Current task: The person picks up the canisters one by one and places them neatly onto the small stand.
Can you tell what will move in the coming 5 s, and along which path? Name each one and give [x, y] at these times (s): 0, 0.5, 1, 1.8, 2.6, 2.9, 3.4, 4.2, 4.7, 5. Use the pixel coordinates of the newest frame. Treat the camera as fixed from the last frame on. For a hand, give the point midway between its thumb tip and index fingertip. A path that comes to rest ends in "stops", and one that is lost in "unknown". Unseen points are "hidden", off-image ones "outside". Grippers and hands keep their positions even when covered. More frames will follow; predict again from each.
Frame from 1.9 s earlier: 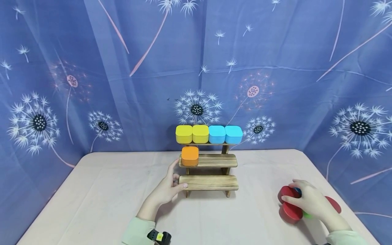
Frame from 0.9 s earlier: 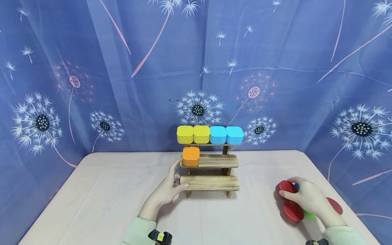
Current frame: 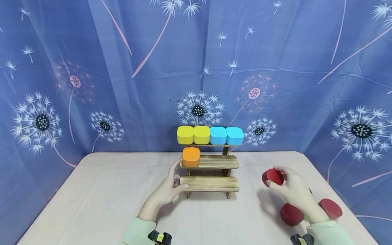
round red canister: [273, 178] [264, 173] [254, 169] [237, 165] [223, 162] [219, 162] [217, 161] [212, 160] [210, 158] [208, 157]
right hand: [273, 174] [264, 169] [253, 165] [236, 161] [221, 159] [217, 158] [219, 160] [217, 163] [214, 162] [213, 161]

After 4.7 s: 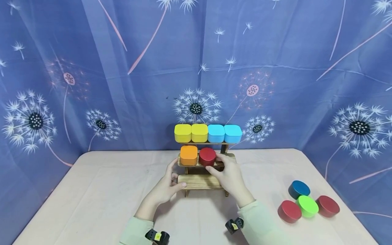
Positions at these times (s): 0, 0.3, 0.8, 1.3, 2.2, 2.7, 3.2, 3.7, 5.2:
right hand: [212, 160] [211, 159] [212, 161] [217, 164] [244, 170] [261, 174] [275, 179] [287, 189] [291, 211]

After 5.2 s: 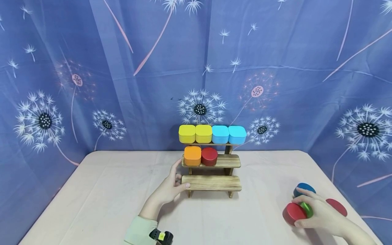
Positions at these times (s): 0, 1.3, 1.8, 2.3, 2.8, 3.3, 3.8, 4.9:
round red canister: [294, 214] [287, 199] [282, 194] [275, 188] [267, 182] [257, 174] [248, 168] [234, 158]
right hand: [296, 213] [287, 196] [283, 192] [275, 185] [268, 178] [260, 170] [252, 166] [238, 157]

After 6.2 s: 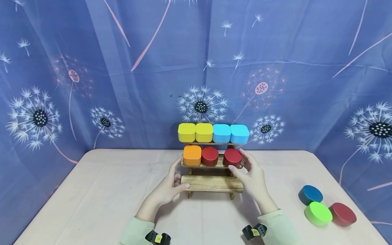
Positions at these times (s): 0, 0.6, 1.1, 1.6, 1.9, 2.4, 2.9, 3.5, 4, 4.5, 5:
right hand: [237, 157] [239, 159] [237, 160] [237, 161] [239, 160] [251, 156] [259, 155] [275, 160] [289, 169] [299, 173] [309, 173]

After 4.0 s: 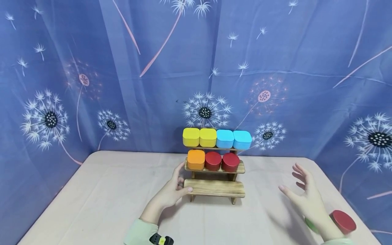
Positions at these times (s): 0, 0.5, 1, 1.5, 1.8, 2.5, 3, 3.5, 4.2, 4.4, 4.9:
round dark blue canister: [310, 201] [310, 201] [310, 201] [310, 201] [310, 201] [310, 201] [310, 201] [310, 202] [310, 199] [310, 197] [306, 194]
right hand: [290, 174] [300, 179] [310, 179] [315, 178] [314, 179] [315, 187] [313, 192] [312, 196] [311, 193] [311, 191] [309, 187]

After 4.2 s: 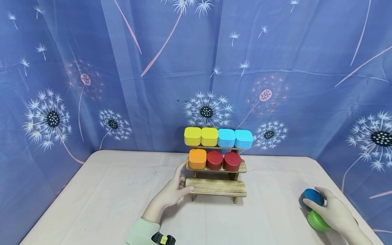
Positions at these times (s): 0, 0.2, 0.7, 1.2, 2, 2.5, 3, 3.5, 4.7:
round dark blue canister: [312, 199] [312, 197] [308, 193] [304, 189] [293, 186] [286, 185] [279, 184] [269, 185] [249, 184]
right hand: [313, 192] [313, 190] [311, 186] [306, 184] [295, 180] [289, 178] [280, 177] [271, 179] [250, 182]

